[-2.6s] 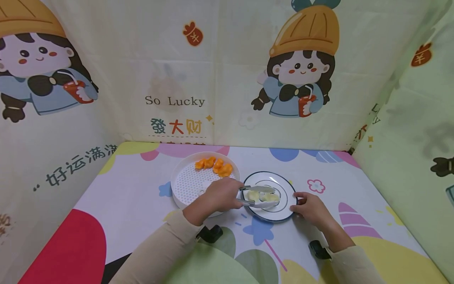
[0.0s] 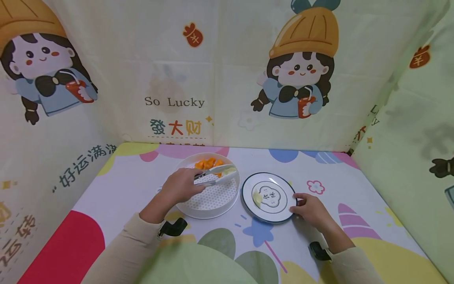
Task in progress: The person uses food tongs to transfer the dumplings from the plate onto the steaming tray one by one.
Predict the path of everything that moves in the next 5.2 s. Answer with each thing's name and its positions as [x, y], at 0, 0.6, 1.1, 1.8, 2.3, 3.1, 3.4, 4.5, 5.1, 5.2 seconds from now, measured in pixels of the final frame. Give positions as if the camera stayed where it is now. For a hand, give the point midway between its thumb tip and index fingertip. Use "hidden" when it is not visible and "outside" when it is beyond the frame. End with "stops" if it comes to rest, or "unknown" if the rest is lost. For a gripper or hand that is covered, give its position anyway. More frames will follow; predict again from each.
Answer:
white food tongs: [215, 176] [216, 179] [217, 178] [223, 181] [235, 194] [240, 196] [244, 194] [250, 197] [252, 201] [252, 202]
left hand: [202, 182] [204, 185] [204, 185] [211, 187] [221, 199] [227, 201] [230, 199] [235, 203] [238, 206] [238, 207]

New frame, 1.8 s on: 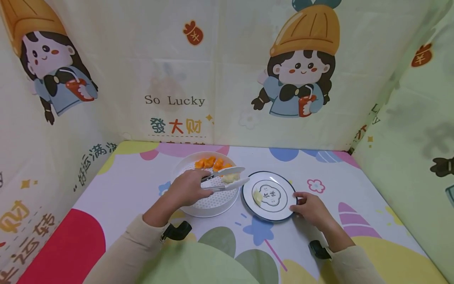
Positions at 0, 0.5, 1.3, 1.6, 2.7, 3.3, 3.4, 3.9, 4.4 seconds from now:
white food tongs: [223, 180] [235, 193] [240, 195] [244, 193] [250, 196] [252, 200] stops
left hand: [211, 186] [221, 198] [227, 200] [230, 198] [236, 202] [238, 205] stops

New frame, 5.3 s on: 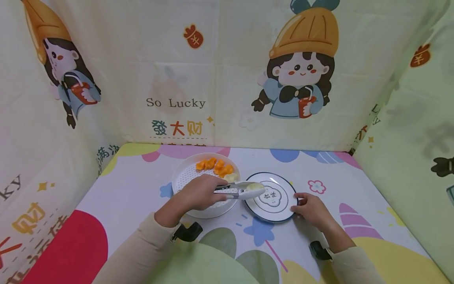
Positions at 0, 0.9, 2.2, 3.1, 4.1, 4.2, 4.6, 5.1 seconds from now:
white food tongs: [239, 191] [217, 181] [195, 177] [197, 177] [202, 172] [203, 173] [212, 180] [224, 191]
pale yellow dumpling: [254, 187] [232, 175] [208, 172] [209, 173] stops
left hand: [228, 195] [205, 187] [181, 182] [183, 182] [187, 178] [188, 179] [198, 185] [211, 198]

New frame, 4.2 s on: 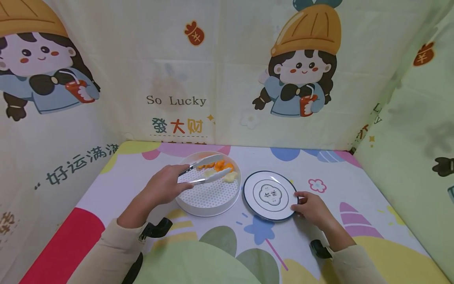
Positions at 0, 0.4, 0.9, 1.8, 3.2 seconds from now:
white food tongs: [204, 171] [212, 178] [225, 190] [247, 206] [253, 212]
left hand: [189, 177] [198, 184] [212, 197] [234, 221] [241, 232]

